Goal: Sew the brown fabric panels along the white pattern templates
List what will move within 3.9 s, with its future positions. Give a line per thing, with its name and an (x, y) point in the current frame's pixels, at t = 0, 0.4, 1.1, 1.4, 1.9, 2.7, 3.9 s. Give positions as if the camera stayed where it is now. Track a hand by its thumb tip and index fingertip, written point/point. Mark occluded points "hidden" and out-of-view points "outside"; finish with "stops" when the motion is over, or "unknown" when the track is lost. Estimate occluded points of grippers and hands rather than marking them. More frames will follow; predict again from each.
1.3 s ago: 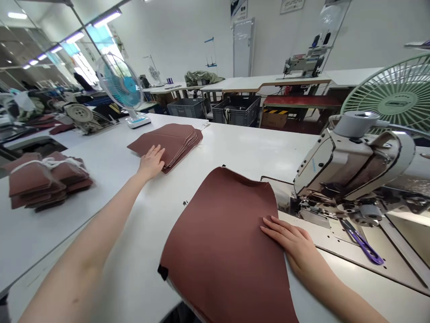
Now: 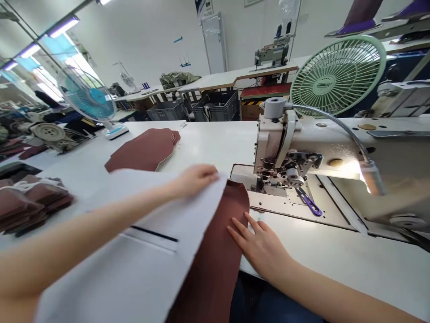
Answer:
brown fabric panel with black tabs: (215, 256) (228, 261) (246, 221) (248, 215) (250, 214) (259, 215) (260, 213)
brown panel with white backing and black slit: hidden (175, 224) (198, 218) (197, 213) (198, 211) (208, 211) (208, 215)
right hand: (244, 241)/(228, 227) (236, 250)/(228, 232) (236, 256)/(234, 253) (236, 256)/(232, 251) (240, 260)/(233, 246) (251, 248)/(246, 244) (254, 246)/(251, 244)

